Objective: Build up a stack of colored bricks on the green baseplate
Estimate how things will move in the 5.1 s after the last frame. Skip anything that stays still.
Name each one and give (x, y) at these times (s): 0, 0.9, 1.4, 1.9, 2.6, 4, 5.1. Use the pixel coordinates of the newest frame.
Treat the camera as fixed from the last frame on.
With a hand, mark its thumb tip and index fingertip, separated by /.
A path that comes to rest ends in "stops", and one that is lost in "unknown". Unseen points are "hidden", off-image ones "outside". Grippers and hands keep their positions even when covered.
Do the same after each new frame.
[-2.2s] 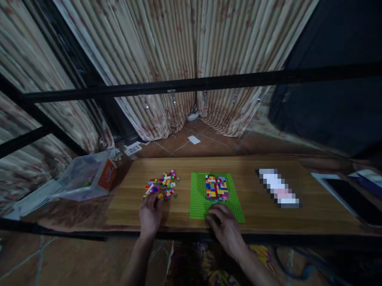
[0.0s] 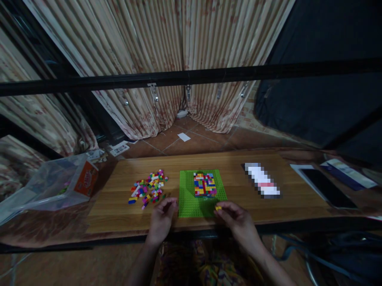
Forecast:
small yellow brick: (218, 208) (198, 174) stops
small pink brick: (177, 203) (175, 203) (176, 202) (176, 202) (176, 201) (191, 210) (204, 174)
left hand: (178, 203)/(177, 201) (178, 202)/(180, 200) (177, 202)/(180, 200) (178, 202)/(180, 200) (177, 202)/(180, 198) (190, 210)/(188, 194) (179, 204)/(182, 199)
right hand: (218, 210)/(217, 207) (201, 173)/(198, 175) (197, 175)/(196, 176) (197, 175)/(195, 175) (196, 174)/(194, 177) (192, 210)/(189, 210) (205, 172)/(203, 173)

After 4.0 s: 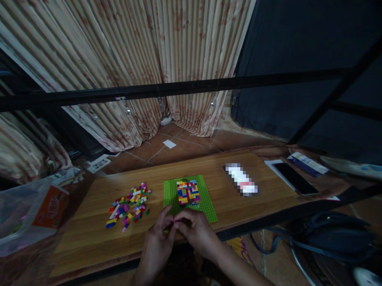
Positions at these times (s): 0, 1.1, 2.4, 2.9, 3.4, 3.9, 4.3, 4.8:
small pink brick: (175, 224) (187, 182) (185, 183) hidden hidden hidden hidden hidden
left hand: (175, 224)/(172, 207) (164, 219)/(167, 212) (162, 218)/(164, 215) (159, 218)/(161, 214) (159, 221)/(161, 211) (160, 221)/(162, 211) (161, 222)/(162, 212) (160, 225)/(161, 218)
right hand: (176, 224)/(172, 224) (188, 180)/(186, 181) (187, 184)/(184, 181) (163, 229)/(157, 228) (162, 223)/(157, 225) (162, 225)/(160, 227) (163, 225)/(159, 228) (158, 227)/(156, 225)

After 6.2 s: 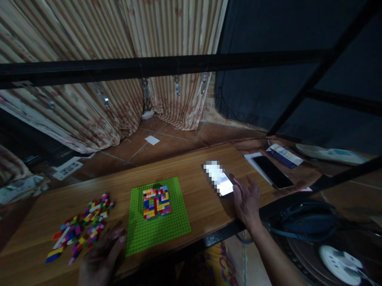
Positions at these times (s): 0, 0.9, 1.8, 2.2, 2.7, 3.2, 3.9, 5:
left hand: (126, 239)/(123, 233) (127, 239)/(125, 233) (126, 239)/(124, 232) (126, 239)/(126, 232) (126, 239)/(126, 232) (126, 240)/(126, 232) (126, 239)/(125, 232) outside/(156, 282)
right hand: (235, 187)/(235, 180) (237, 187)/(235, 180) (229, 184)/(229, 177) (220, 179)/(221, 172) (210, 180)/(211, 173) (230, 183)/(231, 176) (231, 189)/(231, 180) outside

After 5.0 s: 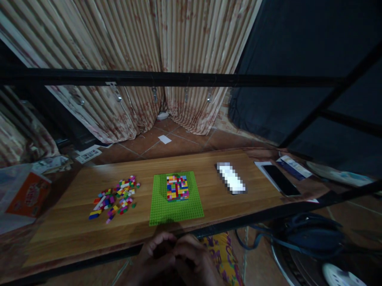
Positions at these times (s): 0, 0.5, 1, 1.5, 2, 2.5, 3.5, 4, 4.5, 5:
small pink brick: hidden hidden hidden (198, 206) (186, 181) (176, 178) (176, 178) hidden hidden hidden
small green brick: (134, 205) (134, 205) (134, 205) (134, 205) (134, 205) (134, 205) (134, 205) (134, 205) (134, 205) (125, 207)
left hand: (175, 257)/(176, 245) (176, 247)/(178, 238) (177, 244)/(178, 237) (164, 222)/(164, 220) (160, 212)/(162, 209) (160, 213)/(162, 210) (160, 213)/(162, 211) (129, 227)/(133, 222) (108, 228)/(111, 219) (115, 215)/(119, 211)
right hand: (175, 262)/(170, 261) (181, 253)/(173, 253) (179, 251)/(172, 250) (198, 209)/(195, 207) (188, 182)/(186, 180) (177, 177)/(175, 177) (175, 178)/(175, 178) (157, 195)/(155, 196) (125, 201)/(126, 197) (125, 210)/(121, 209)

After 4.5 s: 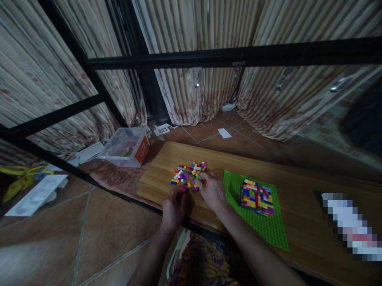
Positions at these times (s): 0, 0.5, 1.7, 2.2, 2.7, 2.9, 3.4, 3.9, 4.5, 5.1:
small green brick: (197, 188) (198, 186) (280, 195) (259, 182) (259, 182) (258, 183) (259, 181) hidden hidden hidden
small orange-yellow brick: hidden hidden hidden hidden hidden hidden hidden (220, 196) (223, 199) (270, 188)
left hand: (184, 195)/(186, 190) (194, 190)/(195, 187) (223, 198)/(222, 197) (223, 200)/(223, 199) (223, 200)/(224, 199) (223, 201)/(223, 199) (224, 201)/(223, 198) (221, 198)/(220, 191) (222, 200)/(221, 192) (223, 200)/(221, 194)
right hand: (198, 180)/(198, 176) (201, 189)/(197, 186) (287, 197)/(279, 194) (264, 182)/(258, 185) (264, 182)/(259, 189) (263, 183)/(258, 189) (266, 184)/(257, 179) (230, 204)/(221, 199) (225, 201)/(219, 202) (276, 190)/(268, 189)

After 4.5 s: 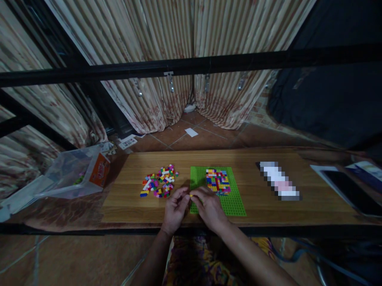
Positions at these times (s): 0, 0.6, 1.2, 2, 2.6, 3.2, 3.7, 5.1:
small orange-yellow brick: (191, 195) (225, 172) (220, 170) (219, 170) hidden hidden hidden hidden
long white brick: hidden hidden hidden hidden hidden hidden (171, 182) (185, 188)
left hand: (190, 197)/(189, 189) (191, 196)/(190, 191) (190, 197)/(190, 191) (192, 197)/(192, 192) (188, 197)/(190, 195) (187, 198)/(191, 202) (188, 199)/(192, 199) (181, 192)/(183, 189)
right hand: (192, 196)/(188, 199) (229, 173)/(224, 174) (224, 170)/(219, 171) (222, 172)/(219, 173) (185, 179)/(181, 179) (164, 182)/(160, 181) (172, 177)/(171, 178) (184, 185)/(184, 191)

